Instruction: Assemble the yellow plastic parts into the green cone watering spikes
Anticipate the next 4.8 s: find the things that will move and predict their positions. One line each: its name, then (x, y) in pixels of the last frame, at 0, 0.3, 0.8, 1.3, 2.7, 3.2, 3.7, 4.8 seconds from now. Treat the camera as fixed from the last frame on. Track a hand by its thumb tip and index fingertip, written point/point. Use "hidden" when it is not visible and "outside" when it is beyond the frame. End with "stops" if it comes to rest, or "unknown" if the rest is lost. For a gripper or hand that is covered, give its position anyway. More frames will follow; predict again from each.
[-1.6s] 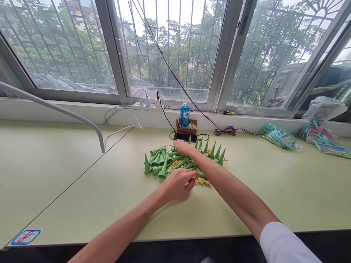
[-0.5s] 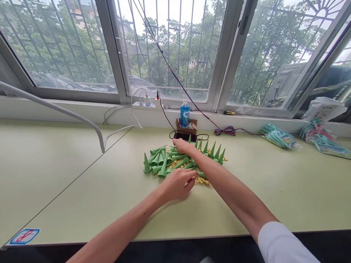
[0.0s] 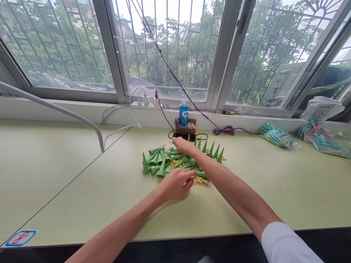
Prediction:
left hand: (191, 179)/(194, 184) (190, 178)/(194, 182) (188, 165)/(190, 164) (188, 164)/(188, 163) (179, 153)/(176, 156) (181, 154)/(178, 157) (180, 153)/(178, 158) (183, 156)/(180, 159)
right hand: (177, 148)/(174, 145) (173, 143)/(171, 142) (192, 149)/(192, 148) (190, 156)/(189, 154) (187, 160)/(185, 161) (187, 162)/(187, 164) (188, 161)/(188, 164) (191, 164)/(184, 167)

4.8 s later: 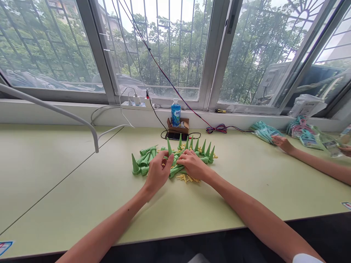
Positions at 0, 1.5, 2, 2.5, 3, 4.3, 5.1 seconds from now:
left hand: (174, 156)/(172, 159) (175, 156)/(173, 159) (174, 156)/(172, 160) (175, 156)/(172, 159) (175, 156)/(173, 159) (175, 156)/(171, 160) (180, 161)/(175, 161)
right hand: (184, 164)/(177, 167) (186, 161)/(178, 167) (185, 159)/(175, 163) (180, 160)/(178, 163) (180, 159)/(180, 164) (183, 157)/(175, 157) (183, 156)/(177, 155)

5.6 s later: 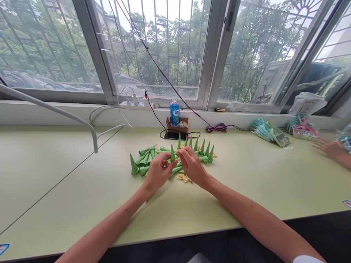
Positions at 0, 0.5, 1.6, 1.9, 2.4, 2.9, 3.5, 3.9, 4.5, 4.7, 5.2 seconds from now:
left hand: (178, 161)/(175, 161) (178, 162)/(177, 165) (178, 160)/(175, 163) (175, 156)/(171, 161) (174, 155)/(166, 165) (177, 161)/(175, 161) (176, 163)/(175, 162) (175, 161)/(174, 161) (169, 155)/(169, 156) (167, 155)/(170, 153) (172, 152)/(173, 156)

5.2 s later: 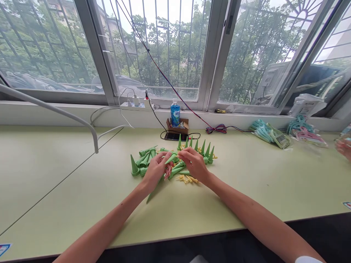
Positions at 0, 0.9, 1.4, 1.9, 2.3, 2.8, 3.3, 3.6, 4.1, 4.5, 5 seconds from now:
green cone watering spike: (172, 159) (173, 157) (172, 156) (177, 151) (175, 152) (170, 157) (171, 157) (172, 158) (172, 154) (175, 150) (170, 156)
left hand: (173, 153)/(173, 156) (176, 158)/(172, 152) (175, 159)/(171, 153) (173, 155)/(170, 152) (170, 153)/(171, 153) (169, 151)/(169, 160) (170, 152)/(173, 153) (171, 155)/(172, 150) (172, 159)/(170, 149) (170, 153)/(171, 156) (170, 152)/(168, 162)

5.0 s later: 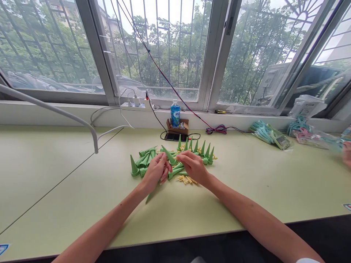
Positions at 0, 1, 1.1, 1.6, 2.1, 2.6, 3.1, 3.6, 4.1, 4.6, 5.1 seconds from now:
green cone watering spike: (170, 156) (173, 158) (173, 156) (170, 157) (174, 158) (174, 153) (175, 155) (175, 154) (172, 158) (174, 158) (176, 153)
small yellow plastic valve: (176, 157) (177, 157) (178, 155) (176, 157) (180, 155) (180, 155) (179, 155) (180, 154) (178, 157) (179, 156) (182, 153)
left hand: (169, 152)/(168, 163) (176, 162)/(173, 151) (176, 159)/(172, 150) (168, 151)/(170, 160) (172, 154)/(175, 152) (176, 159)/(173, 144) (176, 163)/(175, 148) (170, 153)/(170, 152) (172, 154)/(173, 155) (178, 162)/(173, 151) (169, 151)/(170, 151)
right hand: (182, 160)/(174, 160) (180, 158)/(177, 160) (181, 156)/(179, 158) (181, 159)/(175, 160) (183, 156)/(178, 159) (183, 155)/(180, 159) (182, 156)/(179, 158) (182, 156)/(179, 158) (181, 158)/(177, 161) (180, 157)/(178, 160) (184, 154)/(181, 157)

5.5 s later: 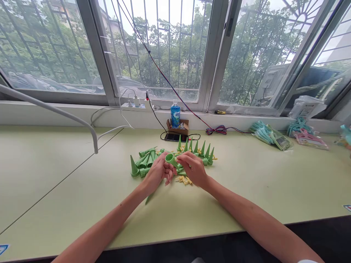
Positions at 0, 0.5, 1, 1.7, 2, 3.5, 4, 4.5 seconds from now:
left hand: (169, 152)/(175, 157) (174, 156)/(174, 152) (176, 161)/(170, 148) (168, 151)/(168, 163) (169, 152)/(170, 163) (167, 151)/(170, 153) (167, 151)/(172, 161) (168, 151)/(174, 160)

